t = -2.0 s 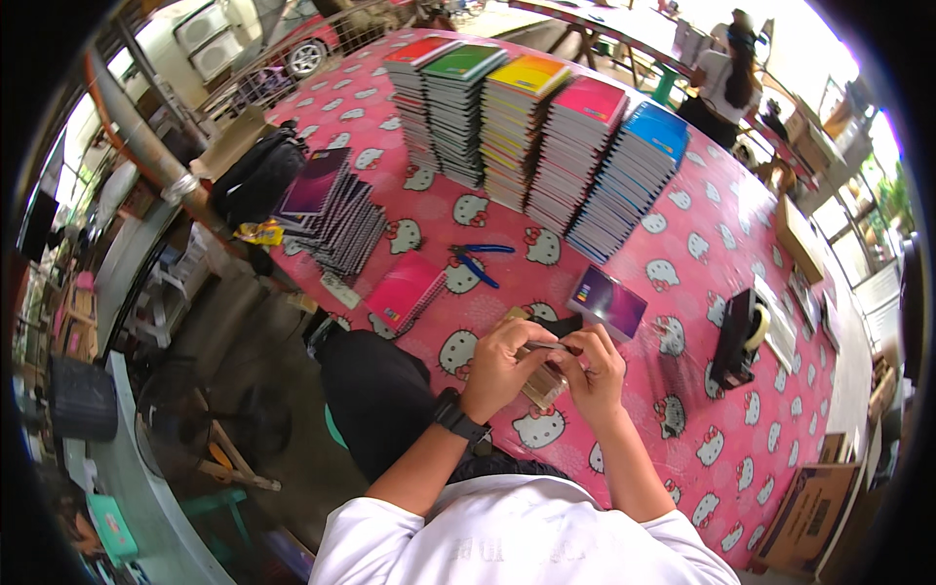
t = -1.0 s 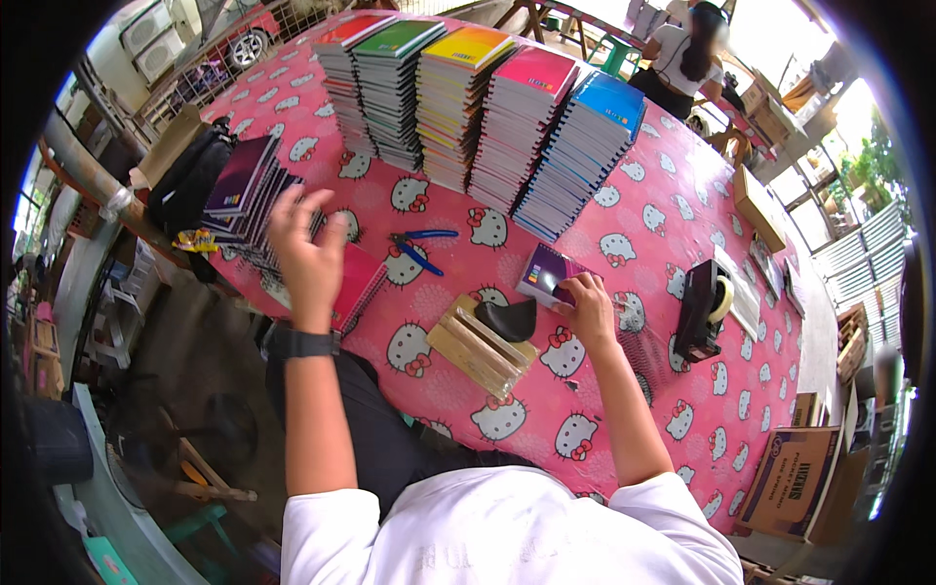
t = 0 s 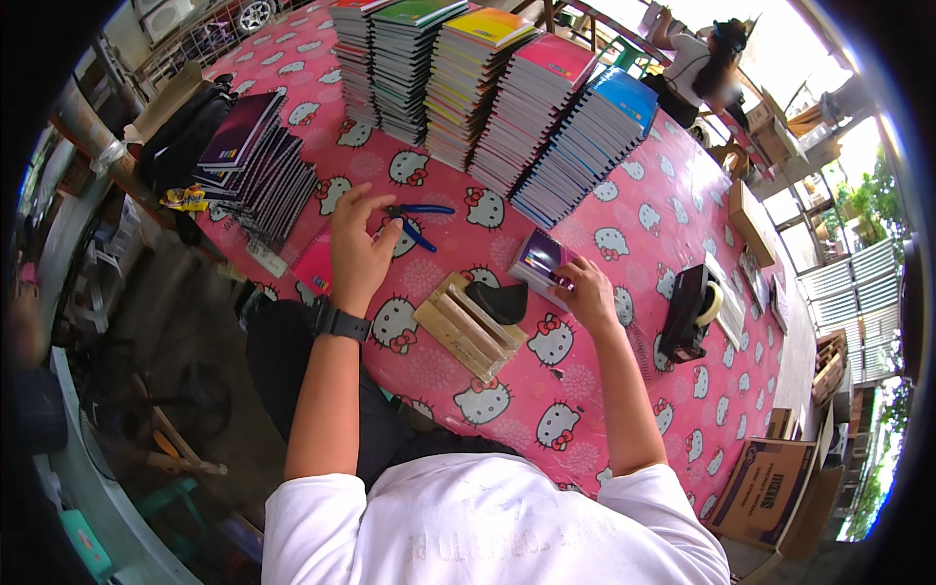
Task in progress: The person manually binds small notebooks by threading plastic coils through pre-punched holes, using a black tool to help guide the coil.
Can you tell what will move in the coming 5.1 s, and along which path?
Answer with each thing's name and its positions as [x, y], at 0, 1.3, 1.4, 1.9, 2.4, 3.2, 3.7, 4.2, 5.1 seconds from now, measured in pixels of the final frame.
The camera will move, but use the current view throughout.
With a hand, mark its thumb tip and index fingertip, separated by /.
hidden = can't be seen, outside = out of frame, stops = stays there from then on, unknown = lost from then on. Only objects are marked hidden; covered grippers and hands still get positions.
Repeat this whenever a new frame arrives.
small purple notebook: [547, 262] [475, 317] [481, 321] [473, 317] [483, 324] [479, 325] [475, 322] [471, 326] [447, 323]
black coil-guiding tool: [499, 301] [499, 301] [499, 301] [499, 301] [499, 301] [499, 301] [495, 297] [533, 327] [532, 330]
black plastic spiral coil: hidden hidden hidden [570, 325] [596, 323] [526, 364] [530, 382] [532, 390] [525, 377]
left hand: [395, 224]/[389, 199] [454, 296]/[468, 271] [454, 285]/[448, 244] [515, 349]/[518, 311] [496, 344]/[509, 338] [499, 348]/[502, 338] [518, 361]/[518, 351] [510, 363]/[513, 347] [453, 335]/[422, 279]
right hand: [554, 290]/[559, 272] [527, 363]/[535, 340] [572, 349]/[582, 328] [571, 331]/[584, 318] [586, 330]/[592, 314] [523, 373]/[520, 355] [508, 322]/[514, 298] [510, 360]/[533, 318] [515, 368]/[506, 333]

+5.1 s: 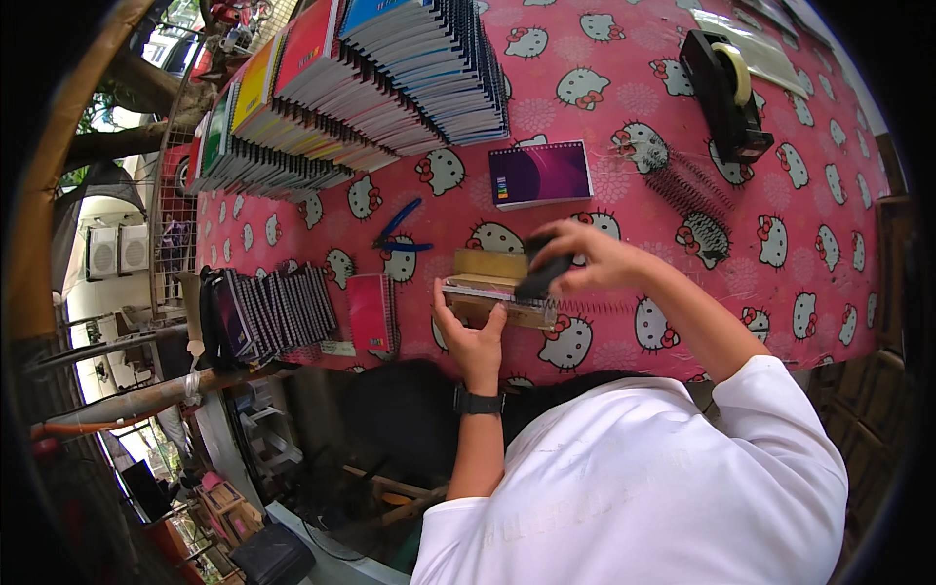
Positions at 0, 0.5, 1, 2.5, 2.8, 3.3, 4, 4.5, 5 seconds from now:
small purple notebook: [494, 292] [493, 292] [496, 295] [488, 294] [265, 296] [236, 290] [229, 326] stops
small purple notebook: [540, 173] [540, 173] [540, 173] [540, 173] [540, 173] [540, 173] [530, 168] [532, 163] [534, 269]
black coil-guiding tool: [543, 271] [527, 252] [509, 263] [486, 264] stops
black plastic spiral coil: [582, 307] [554, 298] [534, 300] [476, 285] [288, 318] hidden hidden hidden hidden
left hand: [500, 306]/[438, 283] [504, 305]/[442, 282] [503, 300]/[444, 278] [476, 292]/[464, 280] [227, 336]/[235, 330] [228, 275]/[220, 265] [377, 271]/[360, 260] [399, 254]/[404, 240] [492, 292]/[495, 271]
right hand: [562, 308]/[537, 276] [543, 288]/[518, 262] [522, 279]/[503, 254] [489, 298]/[482, 275] [524, 205]/[517, 148] [576, 217]/[566, 196] [561, 193]/[551, 172] [558, 171]/[554, 159] [580, 287]/[574, 260]

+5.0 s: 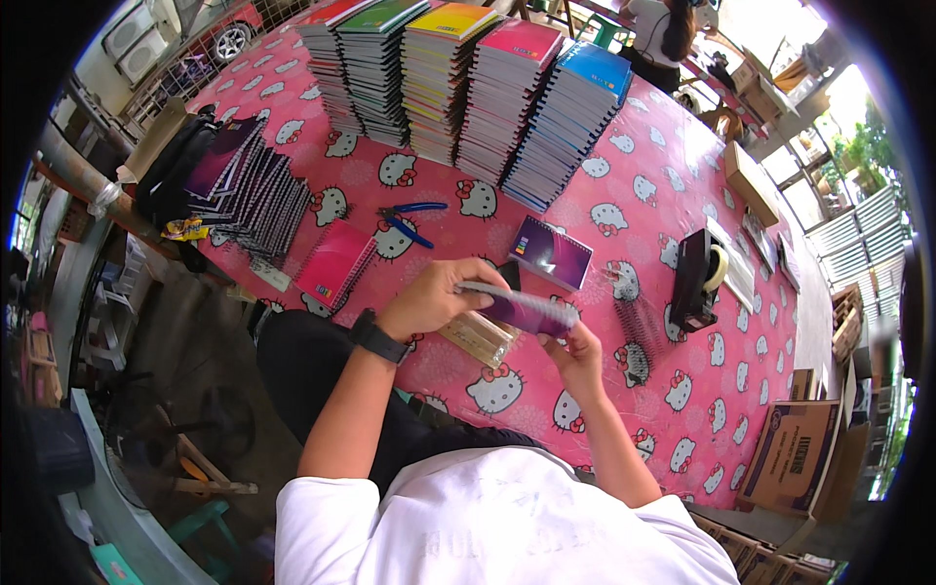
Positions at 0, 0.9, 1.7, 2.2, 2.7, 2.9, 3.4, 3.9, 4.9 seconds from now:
small purple notebook: [519, 309] [478, 309] [475, 310] [472, 308] [468, 309] [471, 308] [478, 314] [469, 303] [465, 303]
black coil-guiding tool: [506, 276] [506, 276] [506, 276] [506, 276] [519, 299] [533, 314] [536, 330] [516, 321] [489, 299]
black plastic spiral coil: hidden [613, 350] [527, 338] [544, 362] [541, 358] [536, 353] [541, 371] [535, 351] [516, 335]
left hand: [491, 303]/[503, 288] [521, 341]/[502, 278] [517, 341]/[515, 293] [512, 345]/[513, 336] [512, 349]/[512, 335] [515, 348]/[519, 329] [496, 328]/[491, 278] [461, 308]/[439, 266] [458, 306]/[436, 262]
right hand: [536, 345]/[542, 323] [615, 307]/[618, 295] [525, 340]/[524, 327] [523, 339]/[520, 302] [511, 321]/[524, 281] [529, 346]/[539, 302] [553, 363]/[529, 335] [529, 345]/[513, 311] [498, 320]/[490, 292]

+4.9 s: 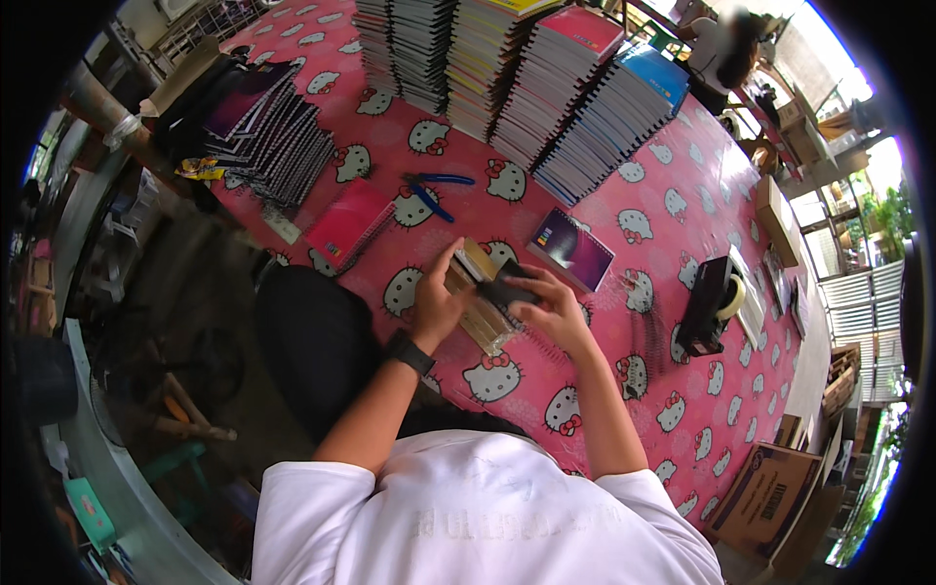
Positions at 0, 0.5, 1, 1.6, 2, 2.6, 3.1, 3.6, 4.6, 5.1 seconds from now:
small purple notebook: [481, 288] [488, 291] [493, 291] [509, 290] [495, 301] [331, 120] [253, 95] stops
black coil-guiding tool: [507, 290] [512, 263] stops
black plastic spiral coil: [526, 331] [505, 307] [496, 294] [524, 276] [498, 287] [335, 160] hidden hidden hidden hidden
left hand: [473, 289]/[459, 240] [470, 285]/[465, 245] [464, 274]/[468, 243] [500, 281]/[497, 262] [497, 295]/[490, 277] [269, 110]/[258, 102] [227, 109]/[193, 103] [387, 175]/[379, 153] [457, 217]/[469, 196] [537, 254]/[531, 239]
right hand: [512, 311]/[508, 281] [509, 284]/[514, 256] [501, 281]/[512, 246] [519, 287]/[535, 257] [490, 303]/[509, 274] [536, 264]/[587, 209] [570, 278]/[584, 254] [570, 274]/[577, 257] [588, 258]/[585, 235] [587, 259]/[586, 240]

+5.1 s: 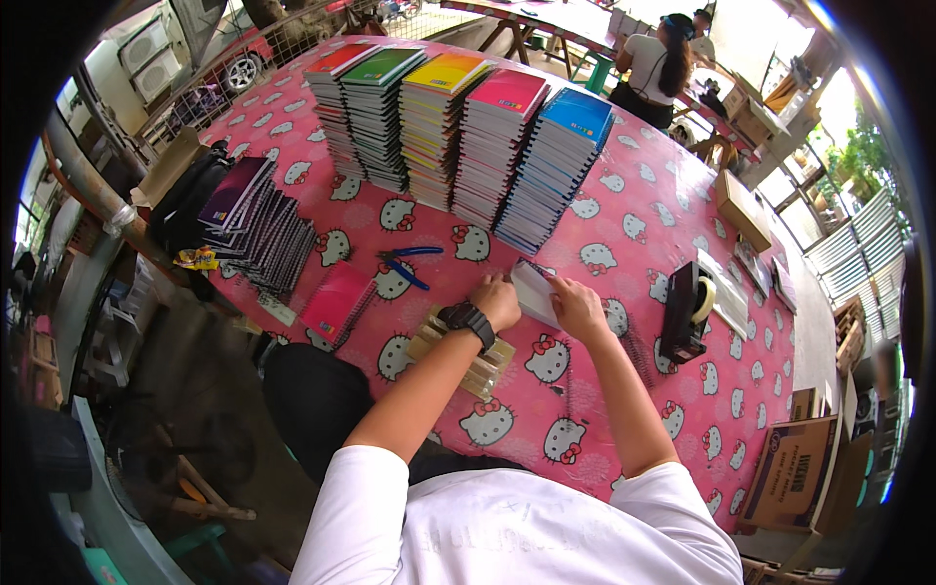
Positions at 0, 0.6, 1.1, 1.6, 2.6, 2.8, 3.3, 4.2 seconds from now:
small purple notebook: [537, 288] [540, 287] [502, 326] [467, 344] stops
black plastic spiral coil: hidden hidden hidden hidden [515, 372] [517, 376] [524, 408] [524, 393]
left hand: [509, 302]/[502, 290] [527, 262]/[525, 272] [469, 308]/[473, 292] [425, 322]/[419, 295] [504, 373]/[505, 337] [495, 377]/[503, 351] [505, 376]/[505, 365] [499, 374]/[498, 363]
right hand: [555, 297]/[551, 280] [552, 307]/[553, 286] [513, 365]/[517, 347] [534, 366]/[536, 353] [514, 371]/[511, 342] [517, 374]/[511, 346] [467, 328]/[481, 298] [513, 356]/[506, 323]

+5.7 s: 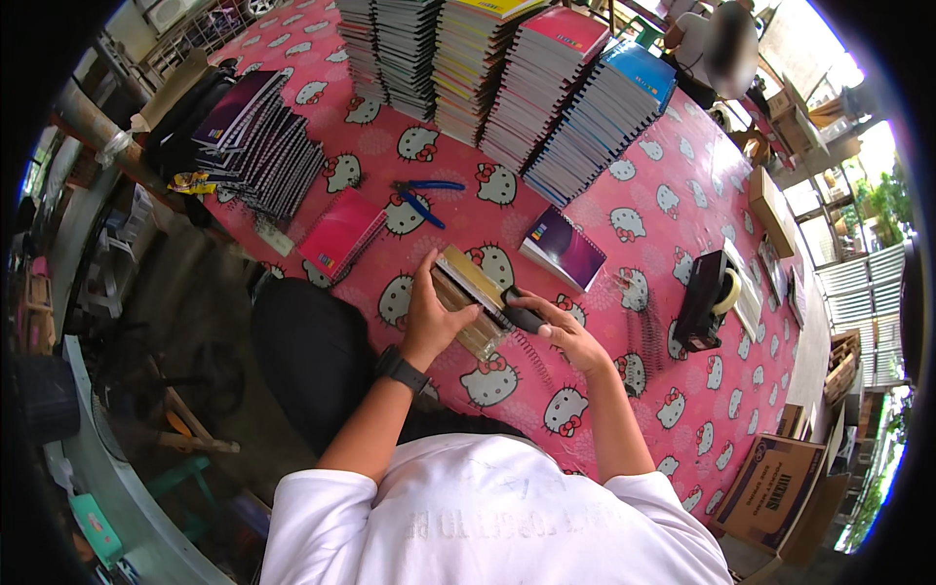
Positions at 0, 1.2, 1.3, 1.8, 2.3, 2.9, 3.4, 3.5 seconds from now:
small purple notebook: [471, 292] [477, 294] [469, 293] [473, 292] [476, 295] [488, 279] [492, 290] [491, 292]
black coil-guiding tool: [524, 312] [517, 273] [494, 290] [477, 275] [484, 264] [493, 237] stops
black plastic spiral coil: [526, 348] [506, 321] [503, 326] [499, 319] [487, 306] [480, 271] [488, 280] [485, 280]
left hand: [471, 307]/[430, 249] [478, 308]/[447, 250] [478, 305]/[445, 248] [474, 299]/[446, 246] [450, 284]/[446, 248] [484, 276]/[486, 260] [498, 286]/[492, 269] [497, 286]/[489, 266]
right hand: [527, 333]/[514, 304] [493, 305]/[503, 269] [486, 305]/[495, 268] [473, 292]/[483, 254] [472, 279]/[488, 245] [496, 285]/[506, 258] [493, 284]/[511, 272] [492, 283]/[509, 272]

